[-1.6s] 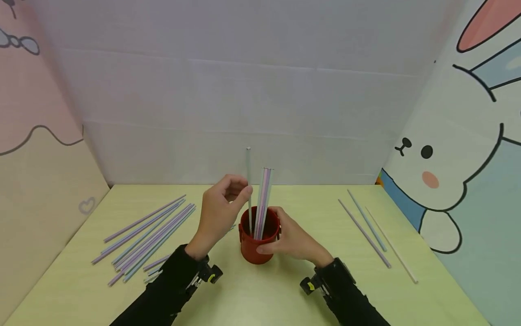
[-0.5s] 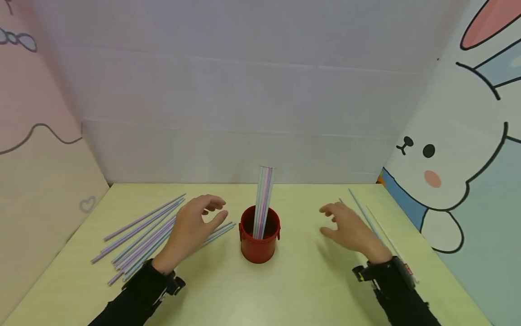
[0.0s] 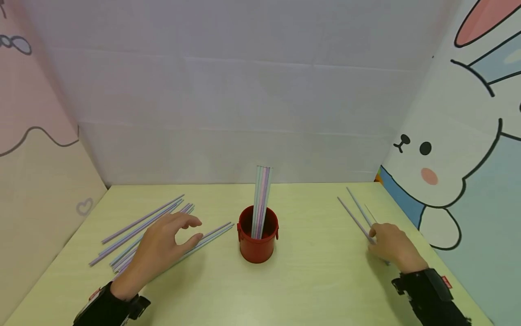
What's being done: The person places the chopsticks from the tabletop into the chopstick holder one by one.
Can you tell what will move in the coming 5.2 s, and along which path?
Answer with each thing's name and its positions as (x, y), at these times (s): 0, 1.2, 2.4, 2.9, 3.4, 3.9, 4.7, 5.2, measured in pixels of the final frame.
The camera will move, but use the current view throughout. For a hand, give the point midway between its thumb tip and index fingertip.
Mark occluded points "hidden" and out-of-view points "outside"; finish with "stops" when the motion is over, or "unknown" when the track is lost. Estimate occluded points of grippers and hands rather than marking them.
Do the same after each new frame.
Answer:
purple straw-like chopstick: (363, 230) (300, 223) (256, 250) (243, 184) (250, 183) (248, 200) hidden hidden
left hand: (200, 232) (217, 230) (258, 251) (245, 182) (248, 176) (248, 194) (238, 203) (208, 226)
right hand: (369, 240) (328, 241) (280, 249) (273, 227) (261, 231) (261, 231) (280, 226) (362, 220)

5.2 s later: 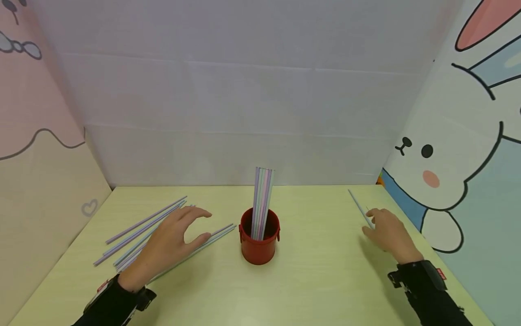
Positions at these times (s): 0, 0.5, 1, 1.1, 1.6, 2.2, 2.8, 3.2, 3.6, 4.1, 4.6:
blue straw-like chopstick: (366, 218) (368, 220) (364, 220) (363, 220) (315, 221) (266, 259) (257, 236) (248, 187) (251, 178) (250, 196) (252, 204)
left hand: (210, 227) (208, 236) (208, 234) (208, 233) (226, 231) (266, 263) (256, 239) (249, 189) (251, 175) (250, 194) (250, 203)
right hand: (364, 222) (374, 234) (365, 227) (362, 223) (328, 231) (286, 261) (285, 239) (270, 229) (261, 231) stops

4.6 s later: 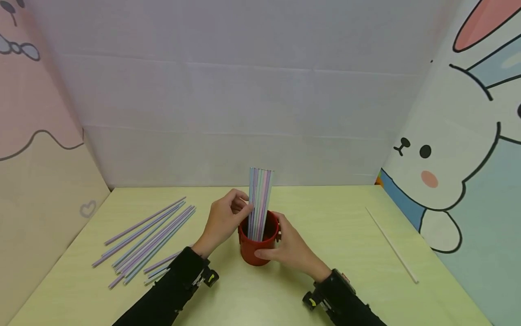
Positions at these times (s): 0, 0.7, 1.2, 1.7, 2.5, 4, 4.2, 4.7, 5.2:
white straw-like chopstick: (392, 244) (392, 244) (392, 244) (389, 247) (292, 242) (243, 204) (245, 186) (247, 187) (250, 203)
left hand: (249, 204) (216, 225) (203, 246) (204, 248) (233, 241) (237, 210) (241, 193) (247, 192) (247, 209)
right hand: (260, 232) (348, 225) (392, 246) (391, 248) (308, 249) (276, 223) (267, 228) (260, 230) (260, 230)

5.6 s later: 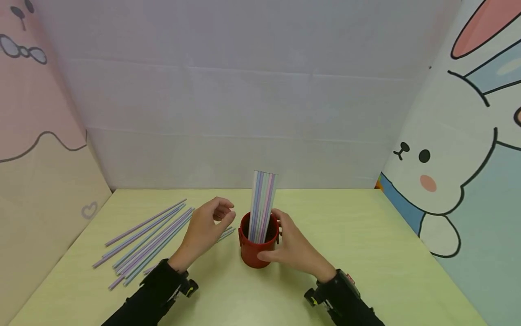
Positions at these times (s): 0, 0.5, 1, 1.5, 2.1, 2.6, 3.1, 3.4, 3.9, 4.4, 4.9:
green straw-like chopstick: (178, 263) (178, 263) (178, 263) (189, 266) (213, 284) (255, 274) (263, 253) (274, 210) (293, 181) (278, 199) (274, 207)
left hand: (233, 213) (189, 258) (173, 269) (169, 276) (209, 281) (239, 272) (235, 213) (250, 221) (259, 230) stops
right hand: (263, 230) (263, 254) (258, 283) (257, 282) (245, 280) (252, 273) (264, 256) (272, 209) (291, 179) (277, 195) (273, 207)

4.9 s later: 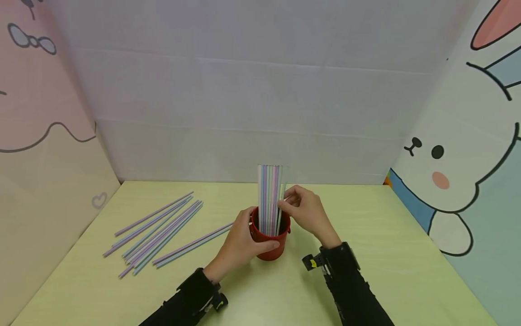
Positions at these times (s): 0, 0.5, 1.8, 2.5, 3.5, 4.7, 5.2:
blue straw-like chopstick: (197, 246) (197, 246) (205, 253) (228, 259) (263, 232) (283, 194) (280, 200)
left hand: (268, 224) (240, 229) (192, 257) (217, 262) (217, 203) (269, 224) (268, 224)
right hand: (281, 202) (281, 195) (266, 235) (248, 254) (264, 236) (281, 199) (278, 205)

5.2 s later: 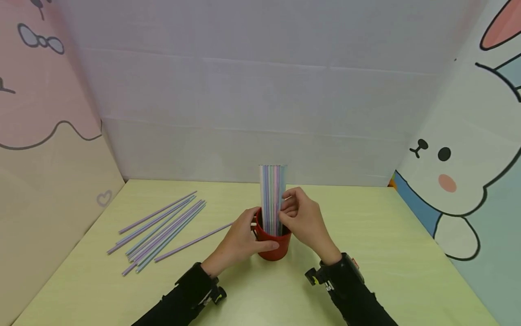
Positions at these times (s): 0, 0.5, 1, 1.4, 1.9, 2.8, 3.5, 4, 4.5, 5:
purple straw-like chopstick: (199, 240) (199, 240) (199, 240) (201, 239) (201, 238) (222, 258) (252, 257) (263, 228) (303, 182) (286, 193)
left hand: (271, 225) (254, 227) (197, 240) (185, 247) (183, 249) (213, 265) (232, 263) (221, 206) (261, 224) (271, 224)
right hand: (281, 206) (282, 203) (268, 224) (262, 236) (261, 238) (250, 251) (248, 262) (268, 235) (302, 187) (287, 195)

